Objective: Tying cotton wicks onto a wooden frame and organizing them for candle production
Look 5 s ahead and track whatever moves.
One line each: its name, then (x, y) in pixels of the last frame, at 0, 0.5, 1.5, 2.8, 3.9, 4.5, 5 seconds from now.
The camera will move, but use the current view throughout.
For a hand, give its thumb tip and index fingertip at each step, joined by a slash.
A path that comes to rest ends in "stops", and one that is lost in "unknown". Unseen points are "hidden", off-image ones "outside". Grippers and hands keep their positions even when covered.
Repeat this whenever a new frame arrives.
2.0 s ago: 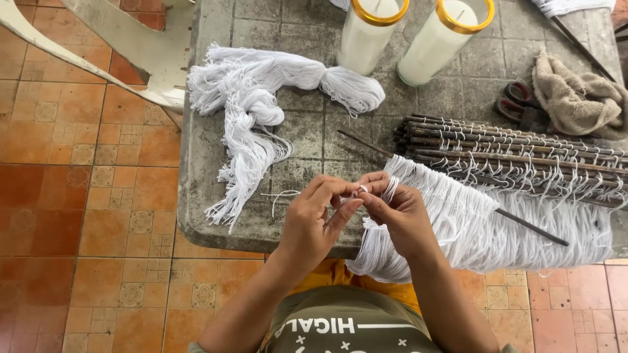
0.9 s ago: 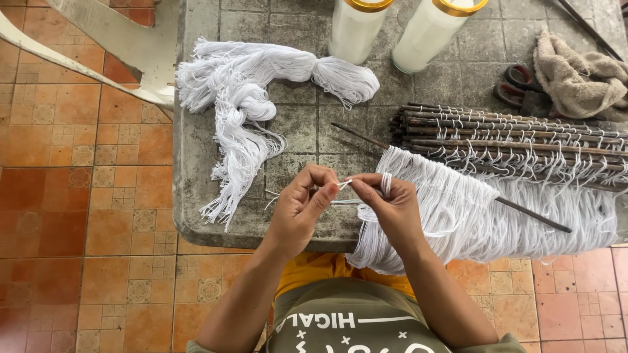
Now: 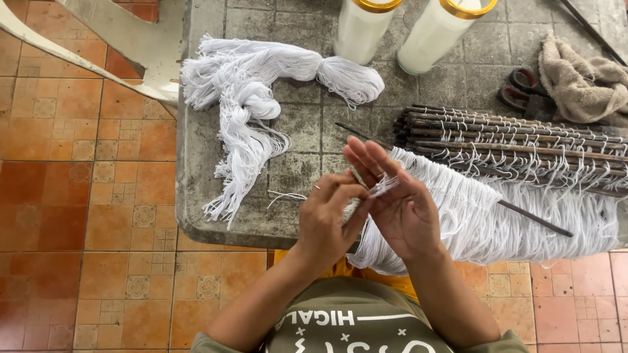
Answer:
small knotted bundle of white cotton wicks: (244, 147) (244, 147) (273, 178) (277, 191) (274, 155) stops
thin bunch of looped white wick strings: (381, 188) (410, 190) (385, 180) (586, 215) (469, 190) (390, 168) (379, 173)
left hand: (373, 199)/(367, 197) (348, 183)/(352, 184) (320, 169)/(316, 152) (290, 166)/(294, 161) (284, 162)/(290, 171) (321, 165)/(318, 169) (356, 168)/(360, 167)
right hand: (405, 174)/(368, 143) (449, 171)/(423, 155) (385, 158)/(372, 157) outside (446, 159)/(453, 165) (378, 159)/(372, 166) (358, 172)/(354, 178)

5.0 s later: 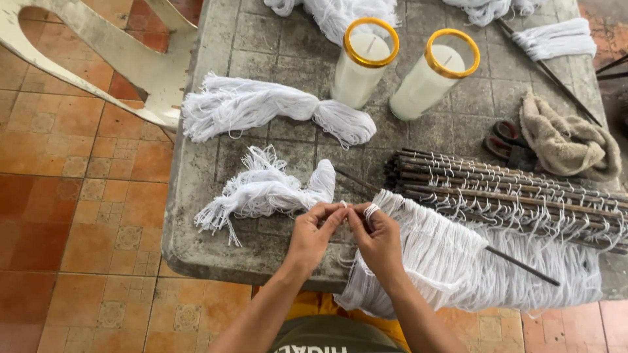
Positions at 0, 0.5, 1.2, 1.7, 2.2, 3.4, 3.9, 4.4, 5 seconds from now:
thin bunch of looped white wick strings: (369, 216) (363, 234) (389, 227) (382, 234) (384, 238) (399, 227) (393, 226) (398, 224) (617, 235)
left hand: (347, 210)/(351, 209) (345, 203)/(349, 206) (369, 232)/(367, 230) (366, 217)/(364, 216) (359, 222)/(357, 227) (373, 241)/(357, 223) (366, 234)/(357, 221) (357, 232)/(351, 219) (314, 217)/(325, 201)
right hand: (349, 214)/(345, 219) (341, 234)/(342, 235) (368, 218)/(362, 217) (351, 236)/(354, 237) (351, 238)/(354, 233) (369, 230)/(373, 215) (365, 229)/(366, 209) (380, 222)/(382, 201) outside

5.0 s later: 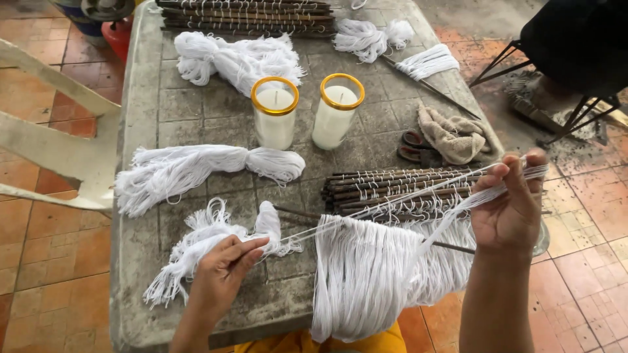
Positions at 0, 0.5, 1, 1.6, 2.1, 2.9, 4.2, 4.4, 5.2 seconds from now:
thin bunch of looped white wick strings: (476, 199) (466, 143) outside outside outside outside outside outside outside
left hand: (255, 253)/(263, 236) (206, 146)/(211, 137) outside outside outside outside outside outside outside
right hand: (511, 165)/(532, 159) (495, 140)/(505, 134) outside outside outside outside outside outside outside

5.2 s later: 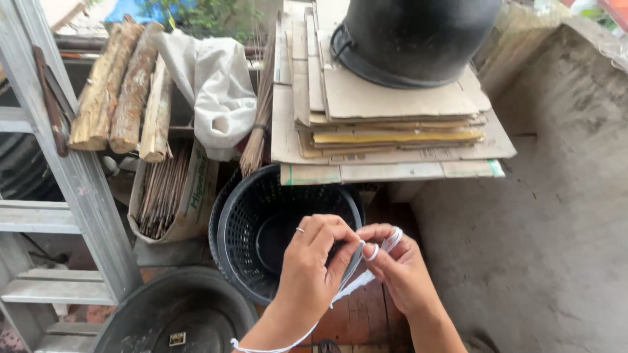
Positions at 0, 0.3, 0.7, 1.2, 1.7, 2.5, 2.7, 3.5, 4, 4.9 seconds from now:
thin bunch of looped white wick strings: (368, 270) (374, 239) (370, 216) (358, 202) (333, 235) outside outside hidden hidden outside
left hand: (354, 238)/(351, 239) (366, 215)/(362, 218) (364, 199)/(359, 198) (356, 188)/(349, 192) (314, 210)/(315, 208) outside outside unknown
right hand: (366, 245)/(360, 239) (372, 221)/(365, 218) (365, 203)/(364, 203) (354, 193)/(352, 188) (326, 210)/(325, 214) outside outside unknown

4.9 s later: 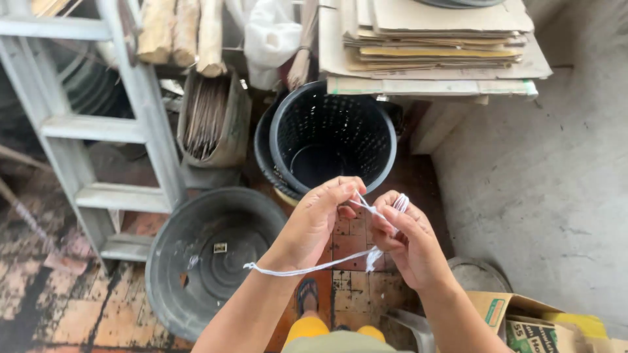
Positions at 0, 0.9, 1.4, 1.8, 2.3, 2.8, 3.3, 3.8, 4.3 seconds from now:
thin bunch of looped white wick strings: (378, 240) (536, 64) (553, 55) (576, 45) (602, 43) (613, 38) (609, 44) (590, 49) (569, 55)
left hand: (355, 183)/(359, 195) (534, 12)/(532, 27) outside/(551, 6) (579, 21)/(579, 24) (612, 9)/(613, 5) outside (623, 10)/(617, 7) (581, 41)/(578, 43) (557, 33)/(555, 43)
right hand: (387, 202)/(374, 209) (526, 65)/(514, 69) (546, 61)/(535, 67) (557, 52)/(563, 42) (567, 55)/(575, 43) (608, 37)/(600, 38) (594, 43)/(594, 46) (581, 46)/(583, 45) (562, 53)/(561, 55)

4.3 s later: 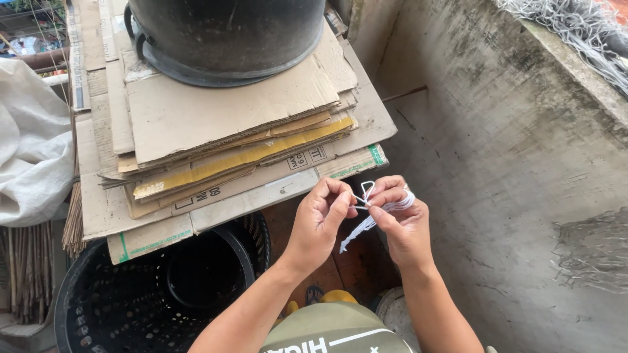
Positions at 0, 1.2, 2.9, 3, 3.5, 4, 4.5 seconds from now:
thin bunch of looped white wick strings: (375, 216) (329, 227) hidden hidden hidden hidden hidden
left hand: (348, 193)/(353, 201) (317, 239)/(320, 244) unknown
right hand: (368, 208)/(370, 204) (326, 204)/(298, 233) unknown

